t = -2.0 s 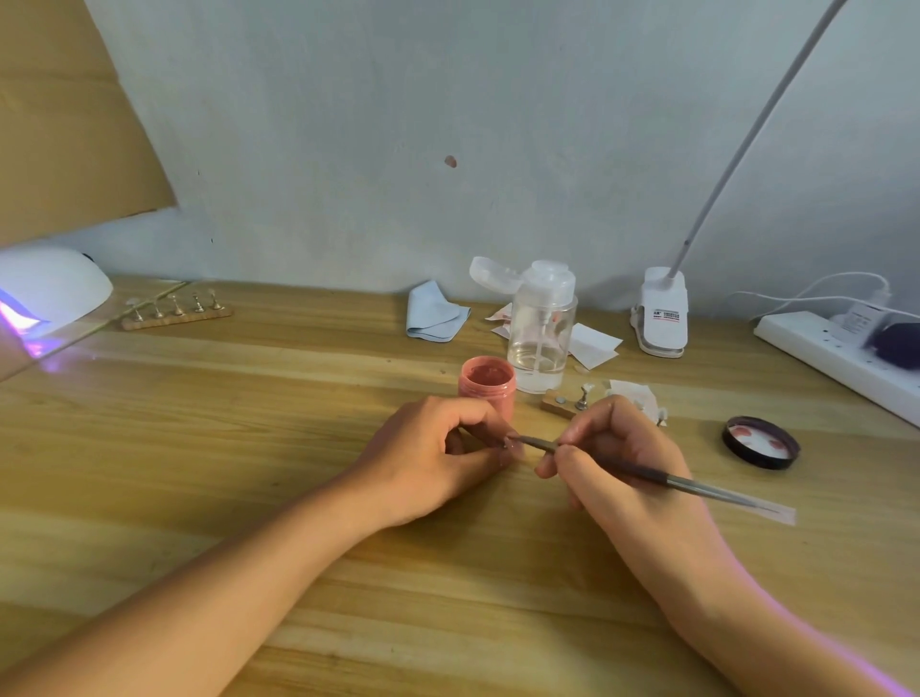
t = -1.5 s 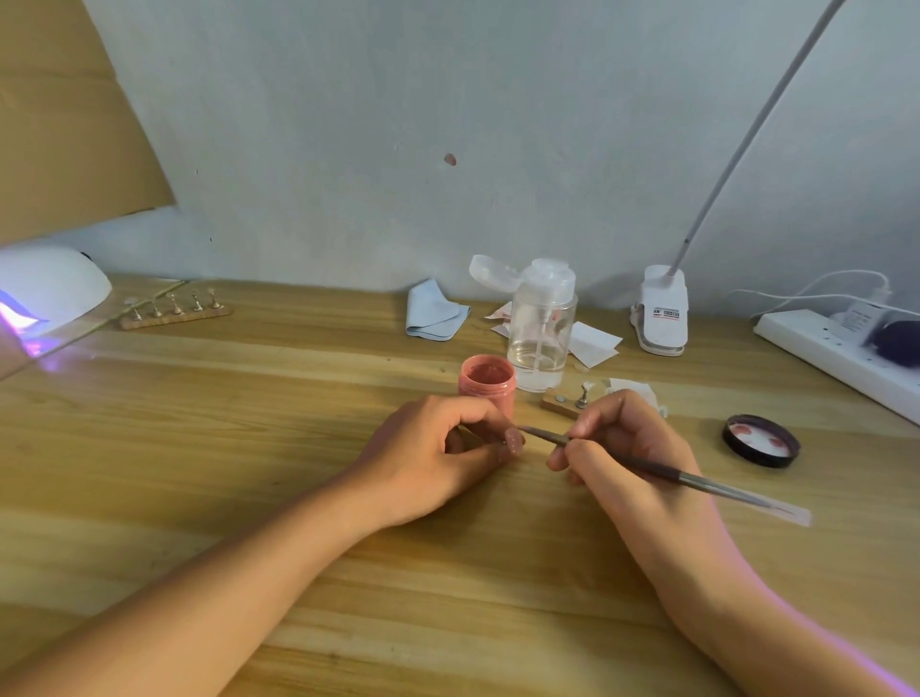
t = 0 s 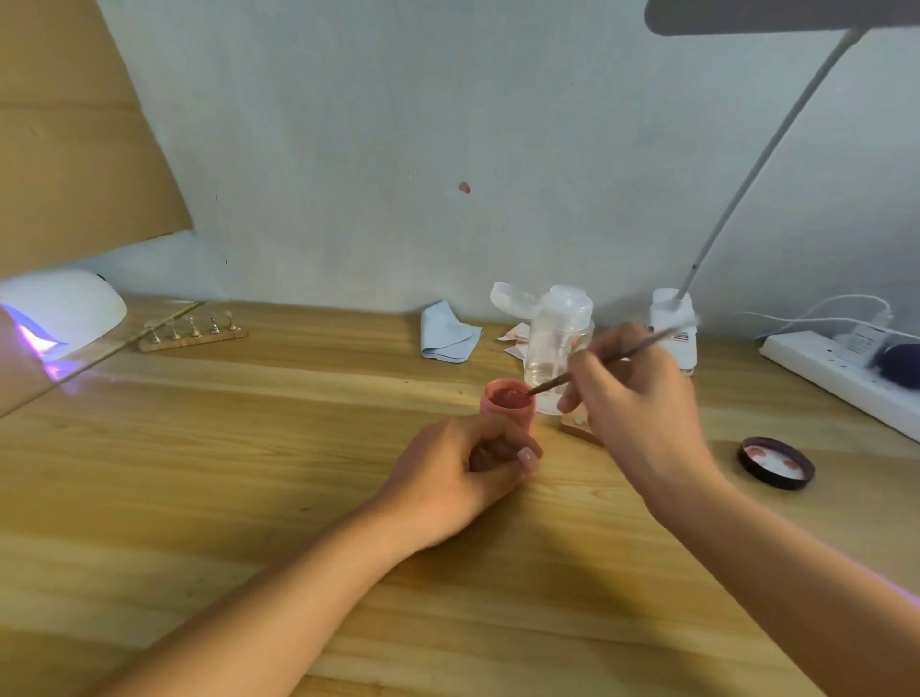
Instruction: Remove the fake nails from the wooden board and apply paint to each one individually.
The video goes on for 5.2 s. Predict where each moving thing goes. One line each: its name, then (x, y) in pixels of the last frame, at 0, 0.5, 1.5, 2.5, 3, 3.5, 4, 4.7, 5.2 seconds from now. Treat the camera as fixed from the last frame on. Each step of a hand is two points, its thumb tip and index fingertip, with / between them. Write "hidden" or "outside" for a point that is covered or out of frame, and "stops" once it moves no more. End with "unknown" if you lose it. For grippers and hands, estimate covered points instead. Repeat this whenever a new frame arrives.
nail art brush: (604, 362) (693, 482) (679, 489) (698, 493) (701, 493) (693, 499) (699, 498) (719, 496) (718, 492)
right hand: (577, 358)/(573, 372) (608, 452)/(616, 466) (591, 454)/(600, 469) (606, 467)/(612, 467) (617, 475)/(614, 479) (611, 478)/(606, 473) (601, 466)/(608, 465) (620, 471)/(624, 473) (617, 469)/(623, 476)

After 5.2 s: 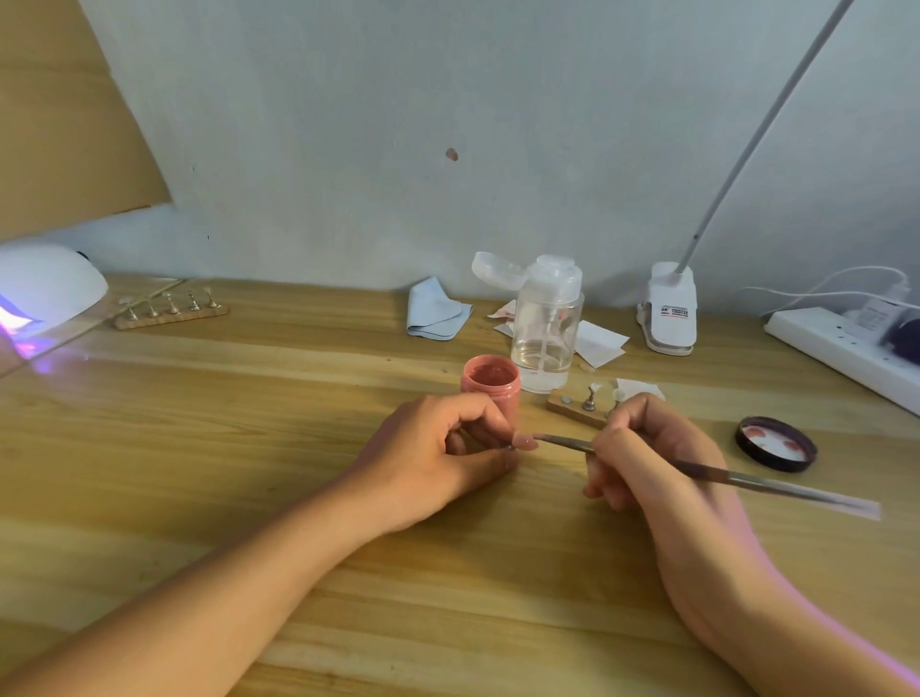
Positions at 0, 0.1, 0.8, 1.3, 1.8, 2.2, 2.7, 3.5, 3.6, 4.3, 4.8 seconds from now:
nail art brush: (706, 473) (684, 472) (688, 478) (675, 472) (684, 470) (673, 467) (685, 466) (708, 470) (692, 472) (688, 465) (711, 464)
right hand: (598, 448)/(605, 455) (576, 446)/(590, 454) (580, 455)/(589, 456) (568, 444)/(587, 451) (573, 440)/(595, 450) (571, 438)/(591, 448) (579, 443)/(599, 453) (596, 454)/(609, 455) (586, 456)/(600, 455) (573, 440)/(602, 452) (593, 431)/(618, 452)

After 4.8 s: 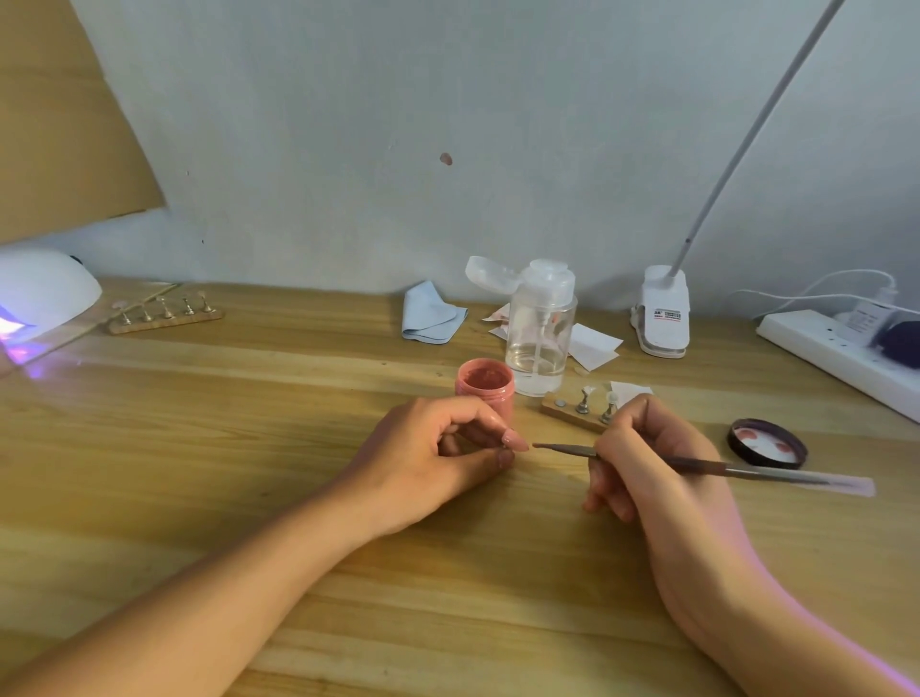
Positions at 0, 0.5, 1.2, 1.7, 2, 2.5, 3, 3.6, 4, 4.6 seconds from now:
nail art brush: (703, 467) (705, 469) (678, 487) (675, 482) (764, 465) (669, 453) (685, 471) (652, 504) (646, 511) (637, 522)
fake nail on metal stand: (515, 441) (516, 440) (520, 436) (523, 437) (509, 439) (505, 432) (507, 425) (514, 455) (586, 384) (586, 384)
fake nail on metal stand: (609, 405) (609, 405) (609, 405) (609, 405) (609, 405) (609, 405) (596, 447) (571, 468) (571, 468) (562, 477)
wooden nail holder board: (592, 423) (592, 423) (592, 423) (592, 423) (592, 423) (611, 429) (593, 465) (571, 487) (570, 487) (584, 493)
left hand: (511, 456)/(518, 451) (510, 458)/(517, 448) (517, 462)/(514, 448) (518, 459)/(521, 447) (507, 450)/(518, 451) (503, 448)/(519, 444) (513, 446)/(509, 436) (525, 474)/(524, 465) (547, 483)/(527, 430) (555, 482)/(562, 466)
right hand: (587, 435)/(612, 456) (588, 438)/(610, 454) (576, 462)/(583, 447) (572, 446)/(586, 446) (683, 367)/(662, 367) (629, 460)/(665, 408) (622, 490)/(645, 431) (609, 517)/(606, 453) (611, 515)/(606, 451) (603, 523)/(594, 457)

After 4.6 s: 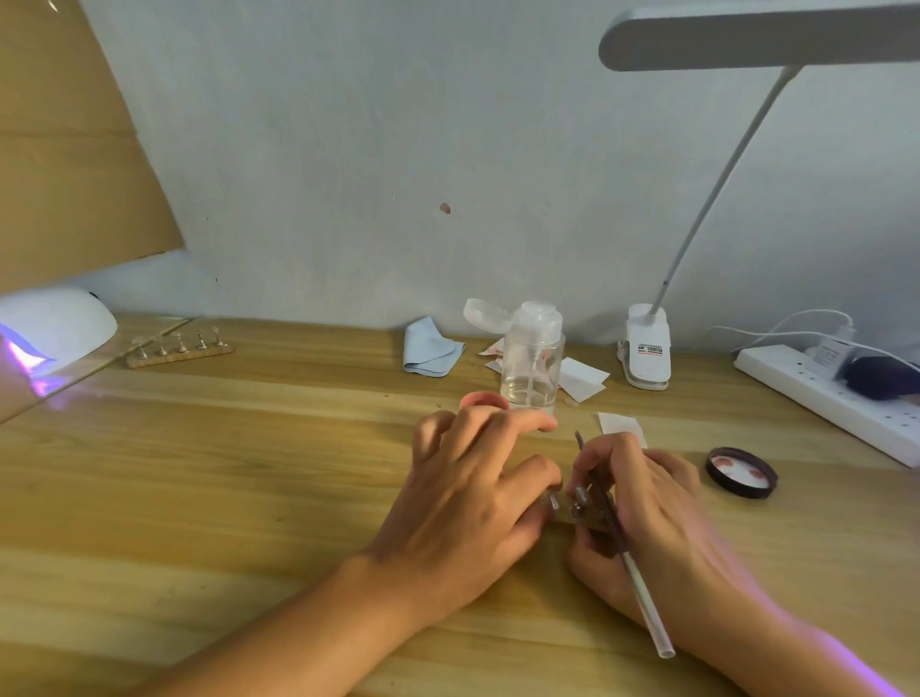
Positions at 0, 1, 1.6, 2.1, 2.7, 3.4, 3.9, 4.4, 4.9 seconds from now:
nail art brush: (621, 543) (691, 478) (539, 375) (619, 416) (590, 434) (652, 481) (633, 507) (640, 509) (634, 491)
fake nail on metal stand: (552, 502) (511, 482) (511, 471) (505, 470) (509, 469) (507, 467) (509, 473) stops
wooden nail holder board: (572, 516) (565, 439) stops
left hand: (545, 506)/(551, 491) (515, 501)/(517, 494) (516, 488)/(503, 473) (506, 481)/(503, 476) (511, 484)/(507, 477) stops
right hand: (591, 545)/(581, 482) (641, 401)/(665, 402) (502, 384)/(516, 401) (568, 399)/(559, 410) (535, 414)/(529, 416) (573, 445)/(567, 446) (539, 481)/(545, 477) (537, 478)/(552, 475) (549, 459)/(568, 481)

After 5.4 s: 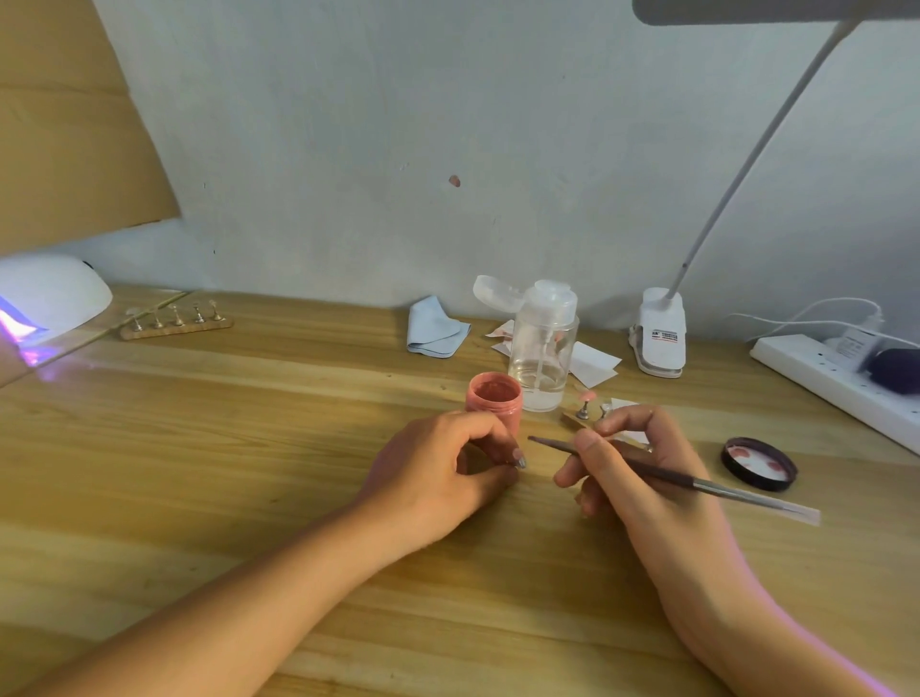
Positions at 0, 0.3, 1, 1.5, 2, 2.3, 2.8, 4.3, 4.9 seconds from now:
nail art brush: (673, 477) (665, 481) (658, 488) (665, 500) (667, 502) (653, 503) (666, 502) (649, 457) (656, 491)
right hand: (581, 433)/(592, 444) (568, 461)/(590, 475) (563, 467)/(579, 474) (561, 474)/(578, 468) (551, 474)/(577, 472) (553, 475)/(574, 471) (569, 483)/(580, 470) (586, 423)/(577, 435) (575, 463)/(590, 476)

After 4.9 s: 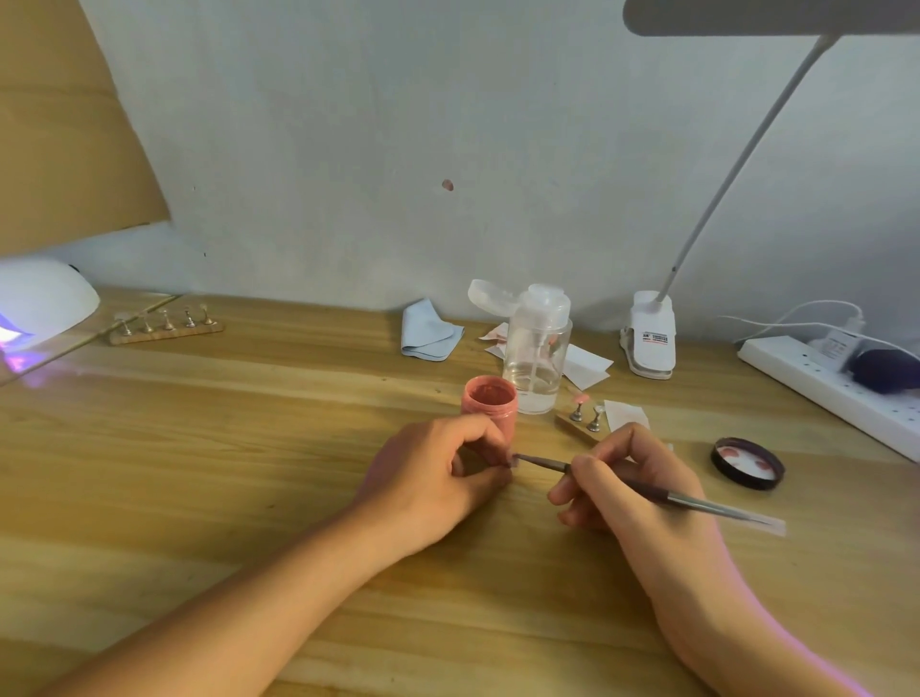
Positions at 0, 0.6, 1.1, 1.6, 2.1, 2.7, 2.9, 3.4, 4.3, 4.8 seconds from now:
nail art brush: (650, 492) (649, 488) (649, 490) (656, 485) (645, 490) (674, 492) (661, 514) (564, 360) (542, 360) (646, 476)
right hand: (571, 465)/(585, 478) (573, 454)/(584, 465) (574, 461)/(585, 469) (580, 446)/(586, 457) (562, 470)/(577, 476) (583, 471)/(600, 471) (574, 470)/(563, 455) (532, 361)/(536, 374) (511, 362)/(520, 373) (570, 458)/(576, 464)

